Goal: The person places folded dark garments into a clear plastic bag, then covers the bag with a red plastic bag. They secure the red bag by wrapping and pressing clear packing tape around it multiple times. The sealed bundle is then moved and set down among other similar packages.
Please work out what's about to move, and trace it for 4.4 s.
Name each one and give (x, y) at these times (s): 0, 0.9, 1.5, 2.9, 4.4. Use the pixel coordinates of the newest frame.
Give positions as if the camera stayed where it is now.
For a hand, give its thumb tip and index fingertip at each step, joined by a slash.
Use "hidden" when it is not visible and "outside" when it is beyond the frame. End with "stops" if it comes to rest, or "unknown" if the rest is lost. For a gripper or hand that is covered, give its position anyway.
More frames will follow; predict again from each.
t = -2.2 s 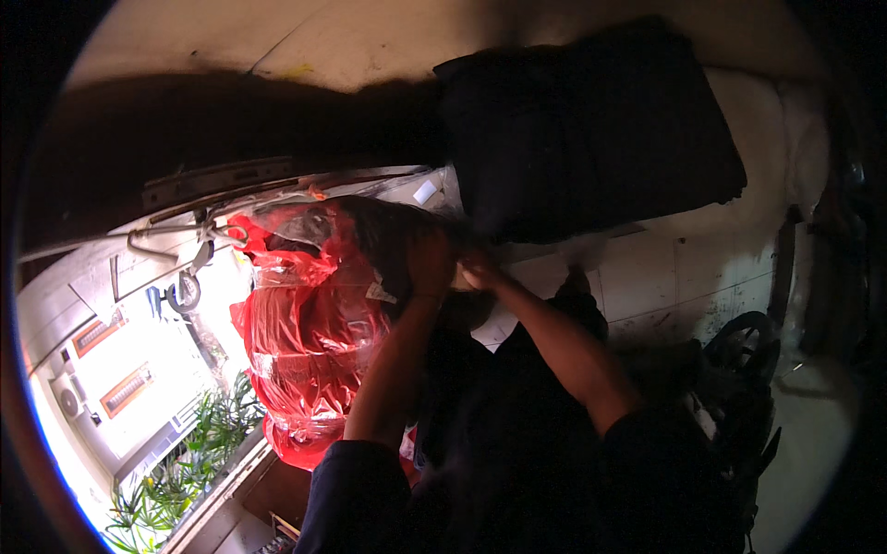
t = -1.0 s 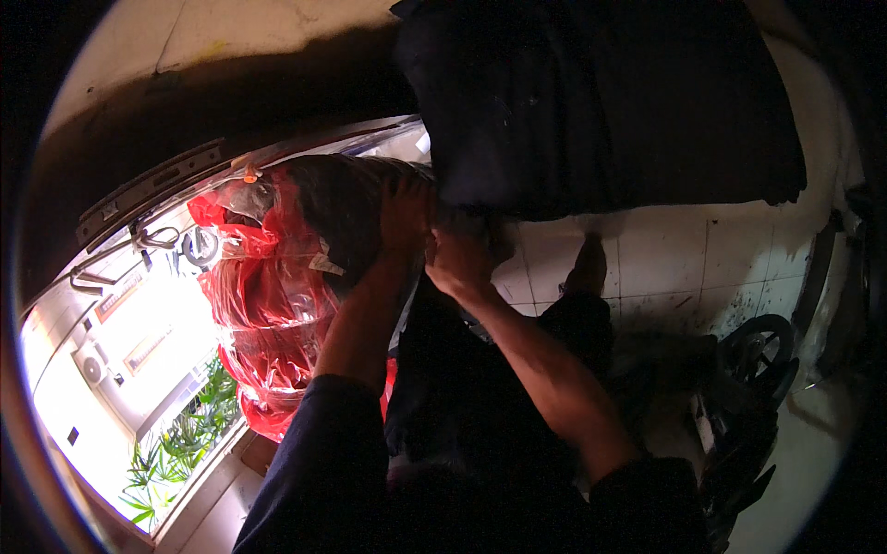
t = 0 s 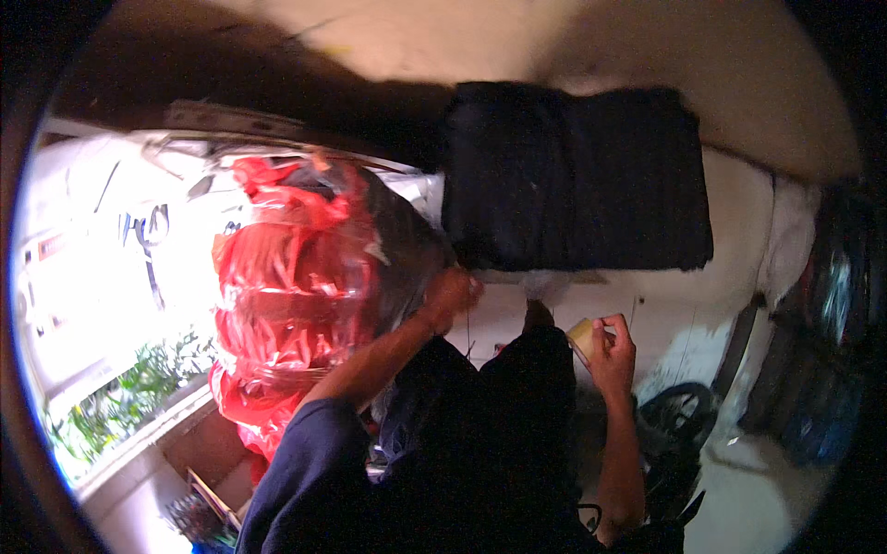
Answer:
garment bundle wrapped in clear and red plastic: (326, 284) (329, 305) (389, 265) (376, 291) (322, 274)
roll of clear packing tape: (586, 339) (420, 215) hidden hidden (225, 322)
left hand: (470, 294)/(460, 280) (268, 308)/(258, 271) (273, 275)/(264, 241) (269, 174)/(288, 174) (219, 239)/(217, 212)
right hand: (597, 320)/(598, 327) (426, 206)/(449, 192) (506, 241)/(523, 243) (438, 332)/(457, 328) (202, 346)/(221, 310)

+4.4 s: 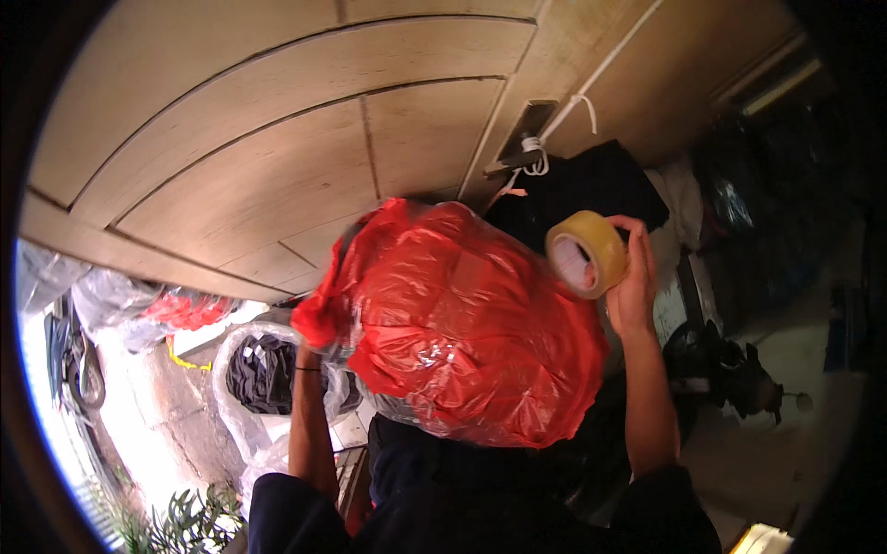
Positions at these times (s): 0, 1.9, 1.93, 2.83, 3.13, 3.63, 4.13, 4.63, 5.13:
roll of clear packing tape: (586, 255) (344, 276) (341, 273) (293, 238) (280, 256) (368, 243) (488, 279) (632, 381) (554, 395)
left hand: (342, 305)/(331, 272) (310, 278)/(319, 271) (322, 285)/(329, 275) (237, 244)/(224, 254) (310, 286)/(308, 291) (376, 285)/(367, 287) (359, 277)/(365, 285) (515, 299)/(535, 283) (557, 340)/(549, 338)
right hand: (635, 228)/(607, 225) (344, 278)/(335, 258) (341, 277)/(331, 258) (275, 227)/(306, 217) (263, 256)/(284, 247) (345, 229)/(378, 228) (470, 260)/(509, 271) (648, 352)/(641, 372) (563, 370)/(558, 376)

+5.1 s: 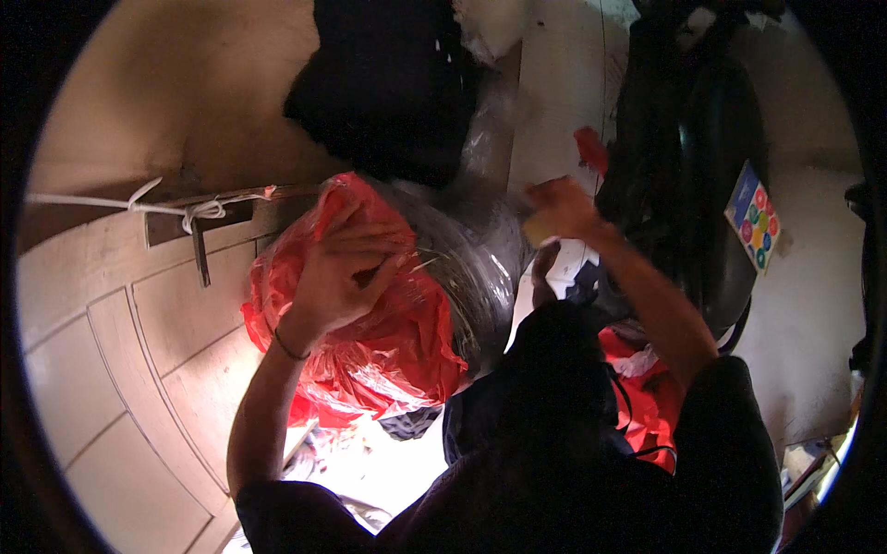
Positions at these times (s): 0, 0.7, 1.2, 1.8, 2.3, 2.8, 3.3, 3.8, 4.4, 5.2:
roll of clear packing tape: (542, 227) (508, 248) (526, 257) (586, 276) (645, 296) (614, 271) (558, 345) (333, 404) (266, 426) (296, 389)
left hand: (397, 257)/(394, 261) (490, 243)/(481, 233) (485, 232)/(472, 223) (492, 221)/(484, 217) (537, 244)/(525, 234) (597, 265)/(588, 258) (520, 329)/(501, 328) (275, 364)/(284, 358) (347, 364)/(351, 368) (377, 336)/(384, 331)
right hand: (517, 200)/(527, 202) (504, 231)/(502, 240) (519, 251)/(523, 254) (545, 265)/(555, 276) (643, 283)/(637, 281) (625, 255)/(613, 251) (543, 341)/(565, 280) (345, 417)/(321, 390) (256, 433)/(262, 415) (294, 398)/(299, 379)

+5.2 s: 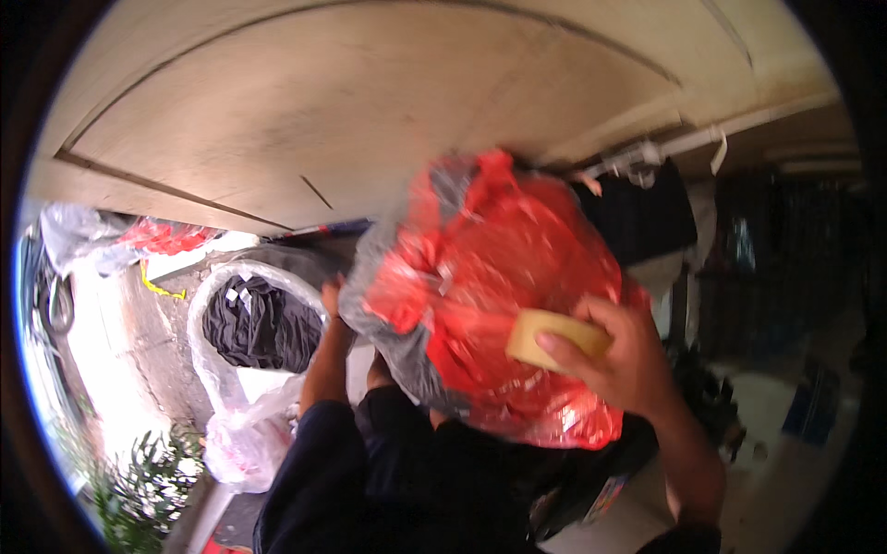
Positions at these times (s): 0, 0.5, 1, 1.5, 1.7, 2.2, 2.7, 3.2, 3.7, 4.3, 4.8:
garment bundle wrapped in clear and red plastic: (485, 298) (485, 298) (485, 298) (485, 298) (485, 298) (485, 298) (485, 298) (485, 298) (485, 298) (485, 298) (500, 287)
roll of clear packing tape: (557, 342) (642, 426) (532, 378) hidden hidden hidden (606, 471) (604, 458) (623, 434) (626, 393) (650, 358)
left hand: (338, 260)/(337, 260) (310, 224)/(311, 222) (611, 408)/(627, 394) (534, 379)/(536, 363) (527, 382)/(536, 367) (511, 375)/(514, 363) (494, 370)/(498, 360) (606, 438)/(605, 425) (611, 428)/(624, 416) (623, 300)/(641, 278) (410, 174)/(392, 158)
right hand: (539, 341)/(566, 340) (668, 394)/(655, 420) (523, 378)/(521, 362) (500, 354)/(496, 356) (477, 358)/(474, 351) (495, 396)/(487, 394) (609, 468)/(598, 475) (624, 456)/(600, 450) (622, 435)/(623, 425) (636, 357)/(626, 343) (678, 327)/(665, 319)

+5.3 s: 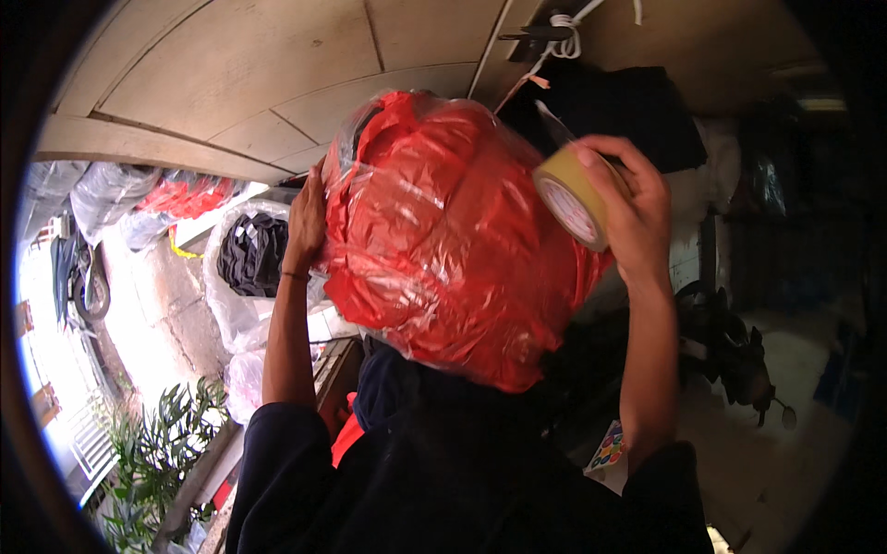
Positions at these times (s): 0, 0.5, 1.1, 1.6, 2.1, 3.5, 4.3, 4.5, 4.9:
garment bundle wrapped in clear and red plastic: (450, 238) (401, 256) stops
roll of clear packing tape: (579, 197) (261, 125) (201, 107) (203, 88) (129, 147) (185, 113) (425, 220) (530, 266) (639, 351)
left hand: (310, 174)/(329, 162) (250, 165)/(275, 156) (275, 107)/(302, 120) (281, 110)/(290, 117) (289, 222)/(299, 227) (346, 182)/(342, 187) (325, 161)/(322, 159) (290, 122)/(299, 119) (447, 173)/(446, 135)
right hand: (584, 157)/(573, 156) (303, 107)/(314, 108) (305, 94)/(321, 83) (295, 79)/(324, 61) (280, 181)/(275, 145) (263, 138)/(294, 140) (510, 287)/(540, 310) (532, 303)/(544, 327) (592, 322)/(584, 341)

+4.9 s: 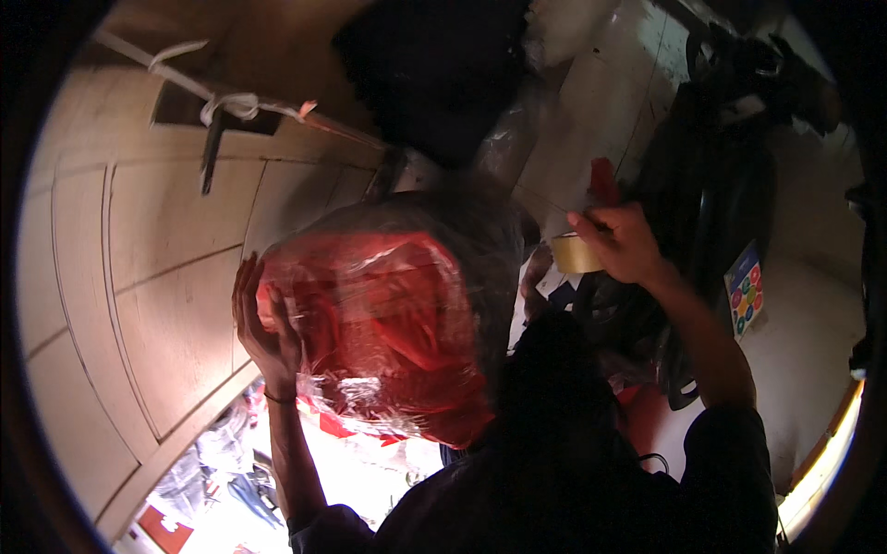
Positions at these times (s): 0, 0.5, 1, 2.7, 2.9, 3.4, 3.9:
roll of clear packing tape: (579, 252) (509, 229) hidden (728, 306) (760, 328) (725, 362) (719, 388)
left hand: (288, 281)/(271, 252) (407, 267)/(407, 257) (472, 213)/(465, 221) (528, 263)/(514, 234) (458, 261)/(435, 212) (419, 318)/(398, 275) (387, 323)/(372, 288)
right hand: (567, 219)/(588, 237) (484, 225)/(494, 234) (463, 224)/(468, 230) (713, 311)/(711, 300) (750, 323)/(756, 313) (712, 345)/(737, 344) (466, 271)/(465, 245)

